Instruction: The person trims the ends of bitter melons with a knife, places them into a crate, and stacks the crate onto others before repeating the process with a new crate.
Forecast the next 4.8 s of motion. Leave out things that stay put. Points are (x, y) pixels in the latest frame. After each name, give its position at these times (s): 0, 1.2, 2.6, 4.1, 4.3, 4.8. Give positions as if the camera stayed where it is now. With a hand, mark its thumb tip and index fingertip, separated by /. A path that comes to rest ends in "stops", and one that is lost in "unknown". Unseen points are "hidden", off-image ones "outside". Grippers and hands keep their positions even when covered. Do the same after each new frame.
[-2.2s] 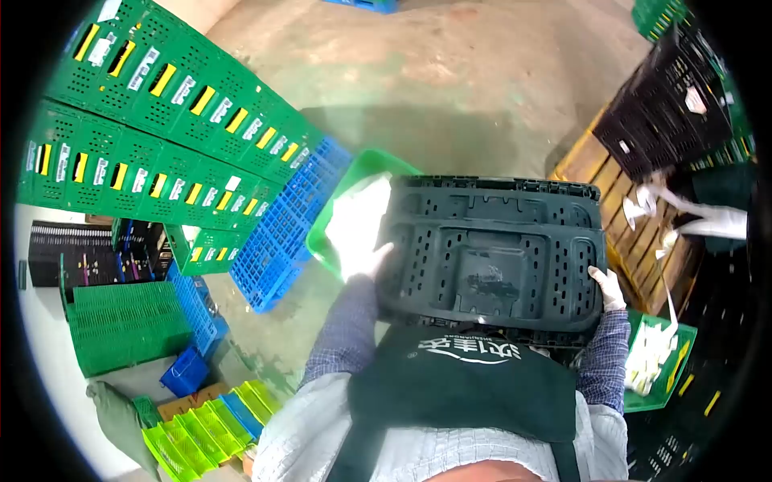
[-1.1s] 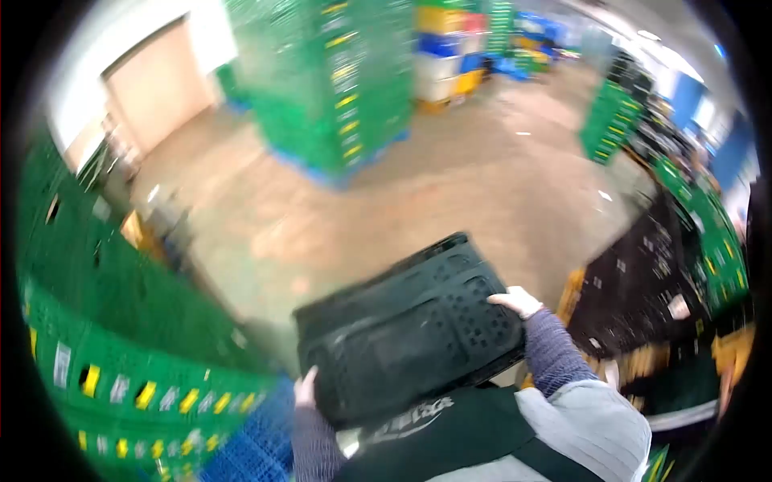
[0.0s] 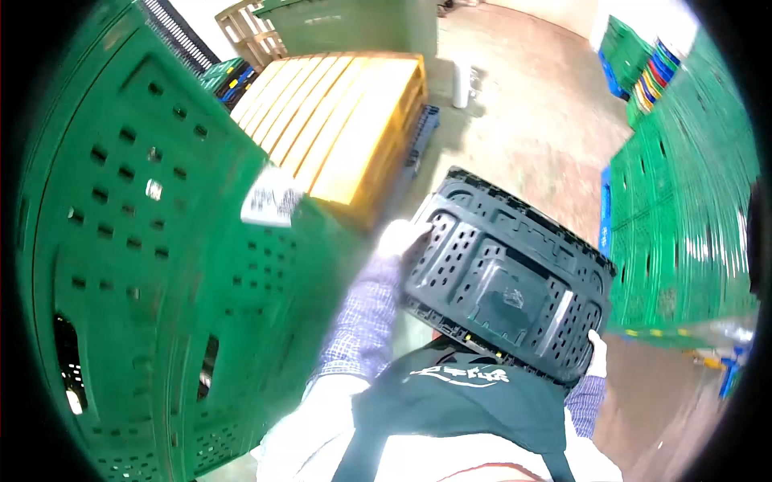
folded dark green crate: (507, 277) (509, 312) hidden hidden hidden hidden
left hand: (429, 232)/(417, 238) (521, 467)/(523, 465) unknown
right hand: (591, 333)/(582, 328) (512, 435)/(514, 435) outside outside outside outside

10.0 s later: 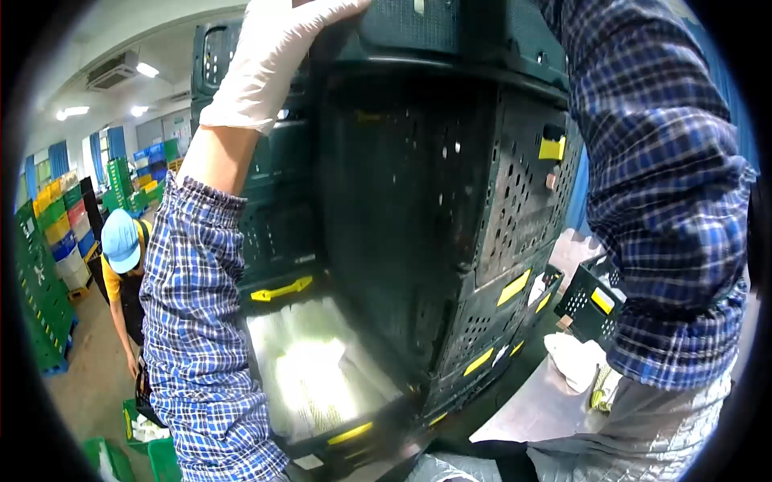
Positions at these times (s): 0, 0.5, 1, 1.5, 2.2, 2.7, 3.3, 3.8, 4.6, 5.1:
dark crate of melons with yellow latches: (446, 34) (566, 125) hidden hidden (619, 332) (673, 410) (685, 429) outside outside outside
left hand: outside outside outside (117, 48)/(228, 8) outside/(680, 76) unknown
right hand: (571, 83)/(570, 61) (586, 316)/(589, 283) (580, 382)/(577, 367) (579, 393)/(573, 382) (628, 353)/(628, 342) (729, 274)/(728, 268) (746, 263)/(740, 273) outside/(618, 481) outside outside

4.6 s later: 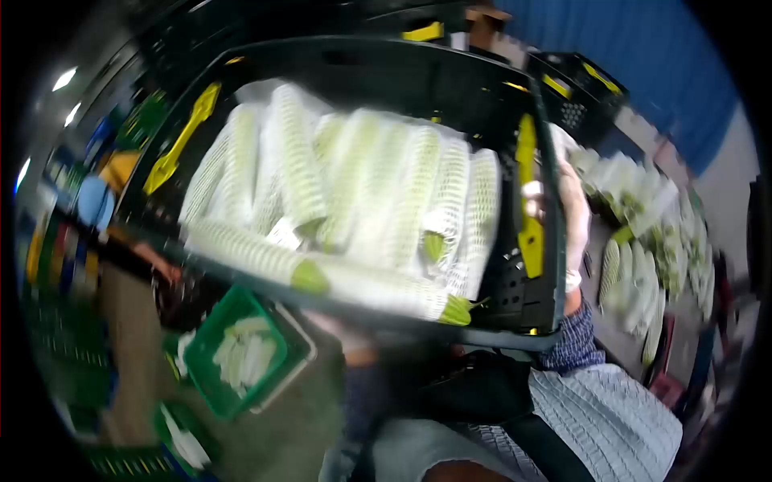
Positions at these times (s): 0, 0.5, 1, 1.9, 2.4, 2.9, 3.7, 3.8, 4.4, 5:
dark crate of melons with yellow latches: (350, 193) (393, 205) (393, 191) (453, 182) (451, 138) (444, 144) stops
curved knife: (590, 244) (590, 244) (590, 244) (590, 244) (590, 244) (590, 244) (558, 240) (556, 240) (538, 58) (545, 51)
green melon in foam net: (298, 159) (298, 159) (298, 159) (298, 159) (298, 159) (298, 159) (453, 75) (455, 72) (449, 67) (446, 81)
left hand: (313, 302)/(326, 273) (83, 258)/(83, 236) (148, 189)/(145, 194) (296, 247)/(297, 260) (365, 145)/(374, 161) (444, 115)/(448, 89) (471, 78)/(469, 55) (472, 79)/(470, 54) (478, 75)/(479, 69) (480, 84)/(475, 54)
right hand: (572, 177)/(553, 152) (548, 207)/(539, 180) (553, 192)/(544, 169) (533, 98)/(520, 96) (513, 70)/(512, 69) (588, 129)/(584, 123) (557, 263)/(569, 253) (557, 263)/(566, 253) (555, 68)/(555, 58) (530, 66)/(523, 71)

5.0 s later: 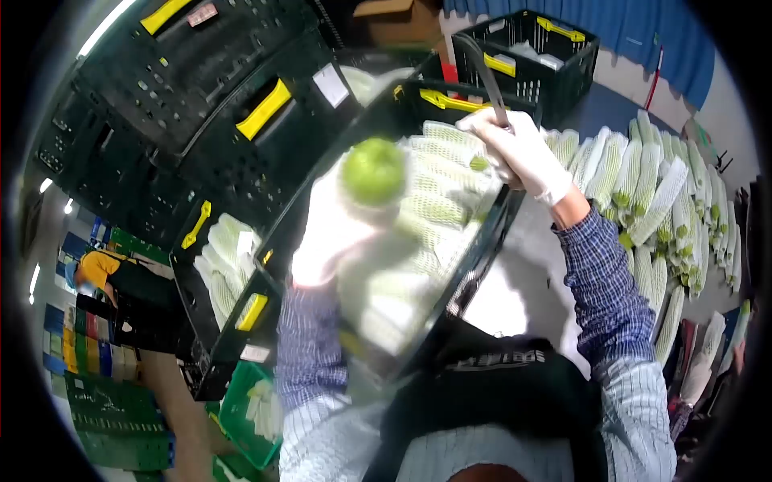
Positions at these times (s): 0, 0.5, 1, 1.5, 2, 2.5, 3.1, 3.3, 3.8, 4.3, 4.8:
curved knife: (489, 87) (463, 104) (392, 113) (354, 234) (458, 145) (511, 124) (388, 295) (447, 262) (420, 186) (495, 247) (525, 234)
green melon in foam net: (368, 193) (408, 135) (369, 162) (369, 171) (414, 160) (433, 157) (437, 171) (409, 168) (358, 181) (397, 182) (426, 196)
left hand: (396, 224)/(380, 164) (407, 165)/(363, 102) (349, 196)/(387, 176) (359, 208)/(390, 196) (416, 242)/(394, 179) (423, 233)/(388, 167) (421, 246)/(408, 197) (418, 249)/(414, 200) (412, 246)/(414, 198) (382, 221)/(366, 181) (385, 223)/(372, 192)
right hand: (471, 125)/(465, 130) (432, 146)/(410, 145) (385, 155)/(394, 160) (393, 232)/(374, 201) (470, 129)/(493, 80) (484, 120)/(483, 98) (429, 262)/(410, 233) (448, 237)/(446, 196) (423, 227)/(399, 177) (473, 213)/(462, 196) (519, 203)/(510, 187)

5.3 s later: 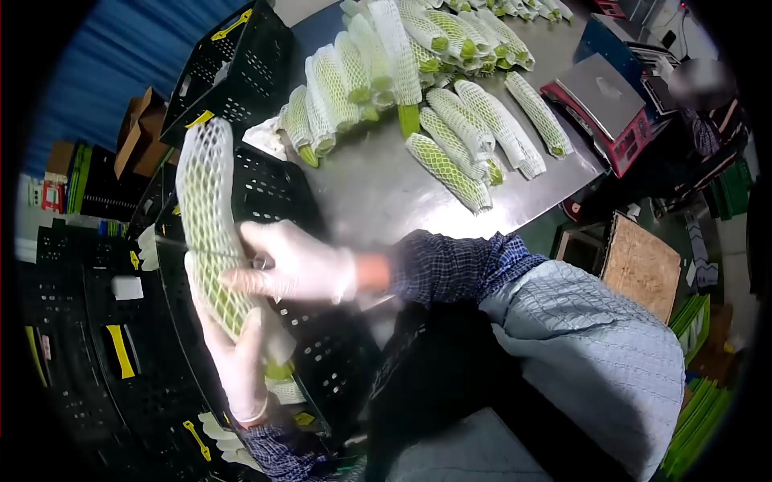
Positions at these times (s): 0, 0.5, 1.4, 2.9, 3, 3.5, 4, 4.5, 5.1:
curved knife: (235, 257) (390, 87) (551, 124) (490, 114) (520, 142) (563, 151) hidden hidden (543, 154)
green melon in foam net: (223, 247) (401, 125) (532, 117) hidden hidden hidden hidden hidden hidden
green melon in foam net: (399, 63) (399, 63) (396, 55) (382, 71) (449, 77) (532, 124) (522, 93) stops
green melon in foam net: (461, 123) (461, 123) (461, 123) (461, 123) (461, 123) (461, 123) (490, 96) (497, 120) (507, 167)
left hand: (250, 309)/(196, 266) (436, 173)/(370, 111) (426, 102)/(405, 105) (423, 107)/(402, 82) (422, 121)/(393, 100) (461, 144)/(421, 132) (499, 134)/(453, 120) (450, 117)/(435, 115) (469, 80)/(490, 81)
right hand: (227, 285)/(230, 247) (391, 129)/(388, 111) (538, 130)/(553, 103) (447, 141)/(443, 127) (489, 136)/(489, 132) (552, 159)/(558, 164) (536, 103)/(542, 83) (510, 122)/(507, 124) (521, 187)/(524, 151)

